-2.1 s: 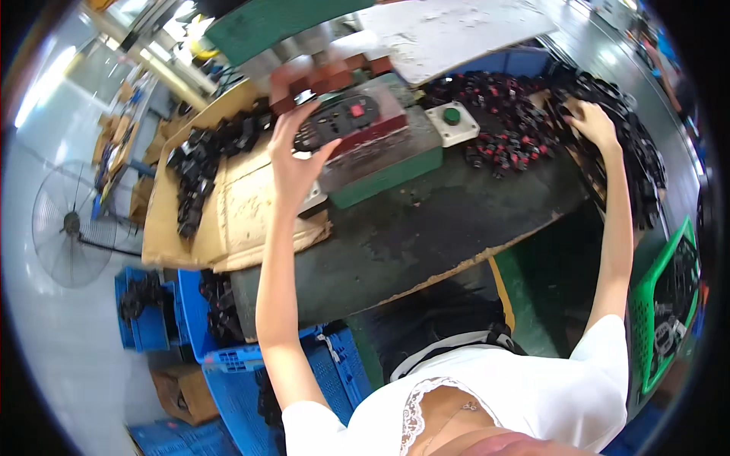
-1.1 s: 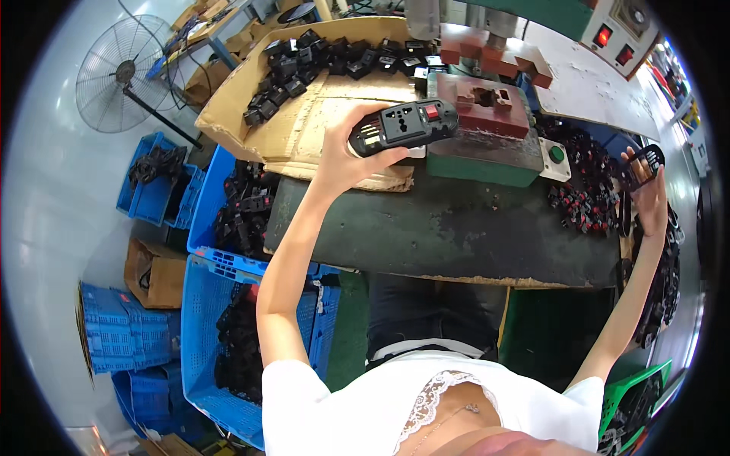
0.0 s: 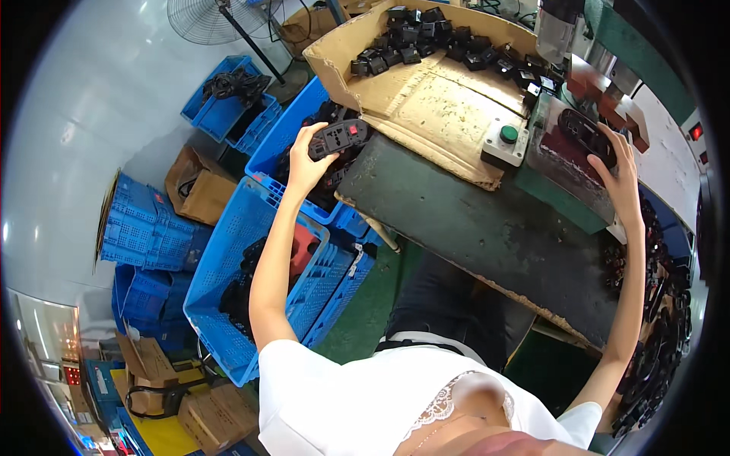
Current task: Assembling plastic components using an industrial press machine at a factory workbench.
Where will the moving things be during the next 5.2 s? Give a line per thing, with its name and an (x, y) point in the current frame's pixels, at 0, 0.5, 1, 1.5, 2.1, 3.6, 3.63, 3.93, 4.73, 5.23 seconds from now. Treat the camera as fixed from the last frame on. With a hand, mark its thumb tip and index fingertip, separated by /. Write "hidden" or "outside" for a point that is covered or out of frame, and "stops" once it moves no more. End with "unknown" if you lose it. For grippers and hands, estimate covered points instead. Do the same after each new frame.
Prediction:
black square socket module: hidden hidden hidden hidden (381, 67) (550, 91) (560, 94) (588, 122) stops
left hand: (337, 156)/(327, 126) (355, 115)/(362, 108) (378, 71)/(373, 66) (375, 68)/(369, 48) (392, 75)/(375, 62) (538, 94)/(538, 74) (553, 99)/(553, 80) (581, 135)/(578, 108) (576, 133)/(584, 115) (577, 135)/(583, 119)
right hand: (595, 157)/(602, 125) (585, 140)/(587, 111) (621, 190)/(625, 169) (669, 215)/(667, 210) (626, 216)/(630, 198) (630, 215)/(636, 202) (629, 216)/(635, 202) (629, 215)/(635, 199) (631, 213)/(639, 198) (633, 210)/(642, 198)

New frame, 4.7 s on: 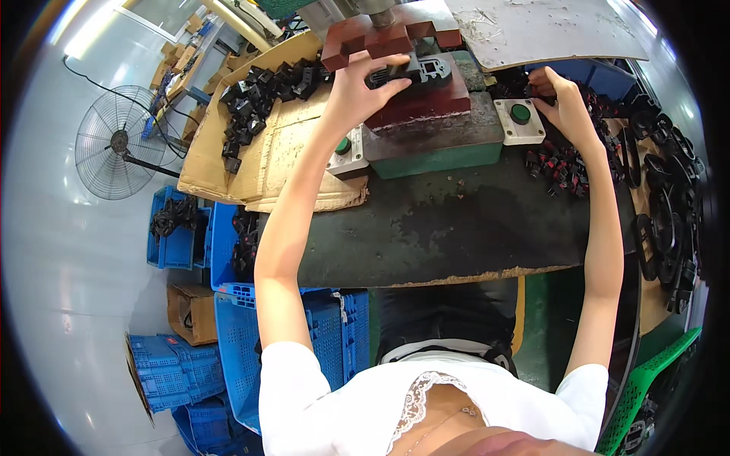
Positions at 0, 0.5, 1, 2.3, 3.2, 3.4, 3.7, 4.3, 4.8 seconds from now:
black oval plastic housing: (411, 75) (411, 75) (411, 75) (411, 75) (411, 75) (411, 75) (411, 75) (408, 76) (273, 157)
black square socket module: (401, 68) (405, 70) (405, 73) (405, 73) (405, 73) (405, 73) (405, 73) (405, 75) (267, 159)
small red and black rocker switch: (533, 89) (534, 85) (523, 82) (429, 67) (429, 67) (429, 67) (429, 67) (431, 67) (282, 146)
left hand: (405, 83)/(402, 59) (408, 85)/(407, 62) (343, 136)/(339, 125) (354, 150)/(348, 148) (360, 157)/(349, 161) (341, 144)/(334, 154) (337, 113)/(337, 108) (412, 103)/(393, 65) (287, 172)/(259, 145)
right hand: (537, 99)/(533, 78) (535, 95)/(534, 76) (529, 95)/(531, 75) (520, 97)/(510, 81) (518, 111)/(520, 103) (575, 91)/(576, 86) (636, 146)/(646, 155) (626, 139)/(641, 135) (630, 125)/(640, 120)

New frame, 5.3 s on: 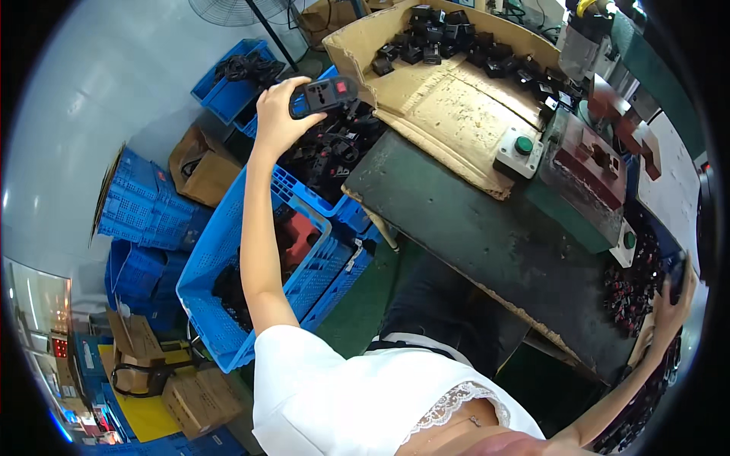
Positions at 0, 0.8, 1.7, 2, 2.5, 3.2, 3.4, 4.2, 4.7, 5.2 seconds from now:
black oval plastic housing: (676, 277) (595, 160) (592, 148) stops
black square socket module: hidden hidden (472, 51) (512, 63) (553, 88) (596, 138) (600, 142) stops
small red and black rocker switch: hidden hidden hidden hidden hidden hidden hidden (647, 245) (652, 251) (627, 162)
left hand: (322, 116)/(308, 81) (415, 70)/(420, 65) (455, 46)/(462, 38) (501, 72)/(501, 53) (545, 98)/(547, 71) (585, 145)/(585, 120) (585, 144)/(592, 127) (582, 137)/(578, 120) (508, 121)/(503, 123) (509, 136)/(500, 135)
right hand: (674, 278)/(688, 257) (608, 190)/(612, 154) (596, 161)/(607, 136) (593, 162)/(603, 137) (658, 257)/(660, 255) (632, 256)/(638, 244) (629, 258)/(636, 246) (638, 251)/(647, 233) (646, 259)/(652, 245) (622, 179)/(620, 169)

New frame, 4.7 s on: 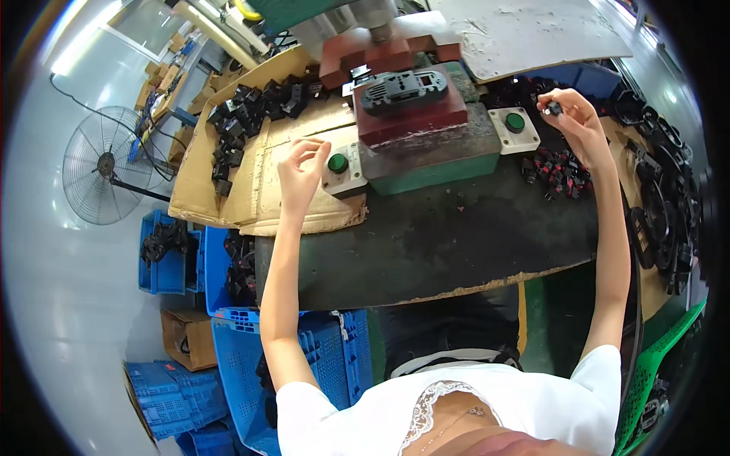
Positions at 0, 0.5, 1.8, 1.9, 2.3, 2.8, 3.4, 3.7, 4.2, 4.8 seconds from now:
black oval plastic housing: (405, 90) (405, 90) (405, 90) (405, 90) (405, 90) (405, 90) (405, 90) (405, 90) (405, 90) (372, 102)
black square socket module: (403, 84) (403, 84) (403, 84) (403, 84) (403, 84) (403, 84) (403, 84) (403, 84) (403, 84) (373, 99)
small red and black rocker switch: (553, 108) (444, 65) (427, 79) (427, 79) (427, 79) (427, 79) (427, 79) (427, 79) (427, 79) (406, 92)
left hand: (326, 144)/(327, 148) (337, 155)/(332, 161) (351, 166)/(344, 165) (351, 167)/(342, 169) (356, 168)/(343, 171) (348, 160)/(339, 169) (346, 160)/(340, 166) (354, 166)/(348, 160) (378, 122)/(370, 82) (368, 130)/(348, 89)
right hand: (558, 118)/(551, 99) (460, 81)/(452, 73) (477, 77)/(473, 64) (508, 105)/(496, 87) (521, 129)/(520, 103) (516, 122)/(512, 106) (518, 118)/(514, 105) (520, 121)/(523, 111) (575, 92)/(579, 93) (618, 137)/(626, 129)

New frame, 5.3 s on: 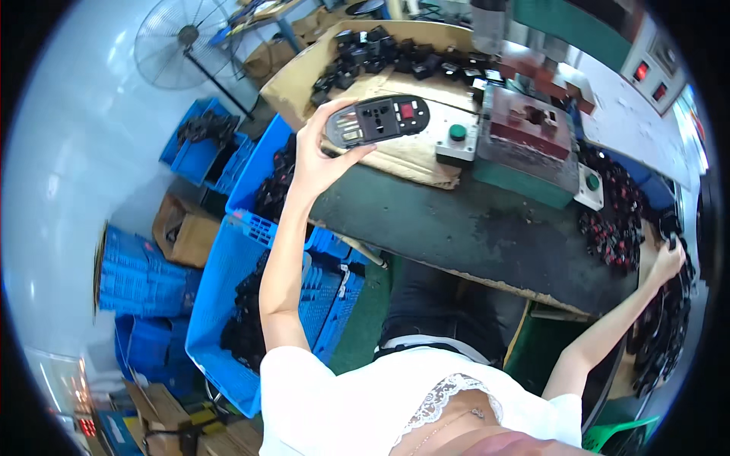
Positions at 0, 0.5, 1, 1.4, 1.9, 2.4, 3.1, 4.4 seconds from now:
black oval plastic housing: (671, 237) (665, 227) (540, 119) (539, 109) stops
black square socket module: hidden hidden hidden hidden hidden hidden (454, 75) (441, 95)
left hand: (373, 146)/(354, 105) (303, 173)/(274, 174) (277, 199)/(261, 189) (322, 159)/(296, 133) (448, 90)/(454, 65) (435, 69)/(447, 53) (458, 69)/(453, 55) (426, 93)/(452, 84)
right hand: (670, 240)/(677, 235) (672, 225)/(680, 213) (566, 129)/(563, 113) (565, 110)/(565, 105) (569, 113)/(572, 103) (641, 181)/(639, 172) (602, 189)/(607, 185) (619, 175)/(621, 159)

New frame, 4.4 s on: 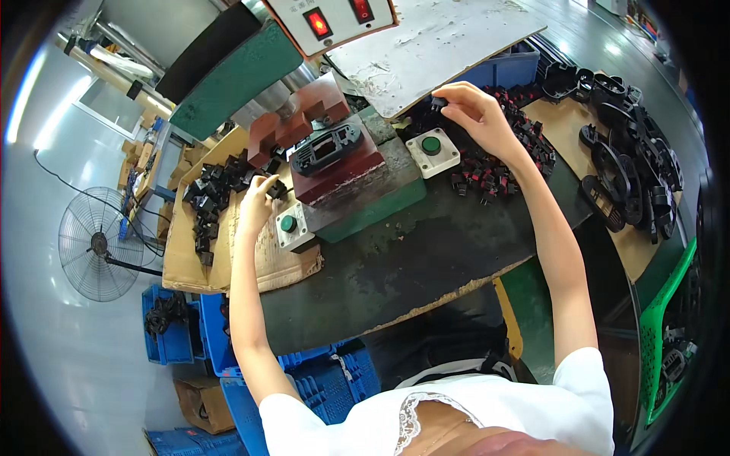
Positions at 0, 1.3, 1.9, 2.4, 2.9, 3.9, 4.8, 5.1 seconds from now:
black square socket module: (276, 189) (299, 151) (296, 151) (314, 141) (315, 144) stops
small red and black rocker switch: (439, 104) (439, 109) (438, 111) (437, 112) (437, 115) (439, 114) (423, 137) (356, 116)
left hand: (266, 197)/(276, 173) (304, 150)/(290, 127) (293, 150)/(277, 120) (298, 143)/(296, 131) (324, 149)/(308, 134) (327, 157)/(315, 136) (302, 223)/(294, 217) (298, 228)/(291, 222)
right hand: (447, 110)/(436, 94) (443, 117)/(445, 105) (442, 120)/(442, 105) (441, 121)/(439, 107) (442, 122)/(439, 108) (442, 122)/(444, 110) (433, 143)/(431, 136) (370, 122)/(365, 114)

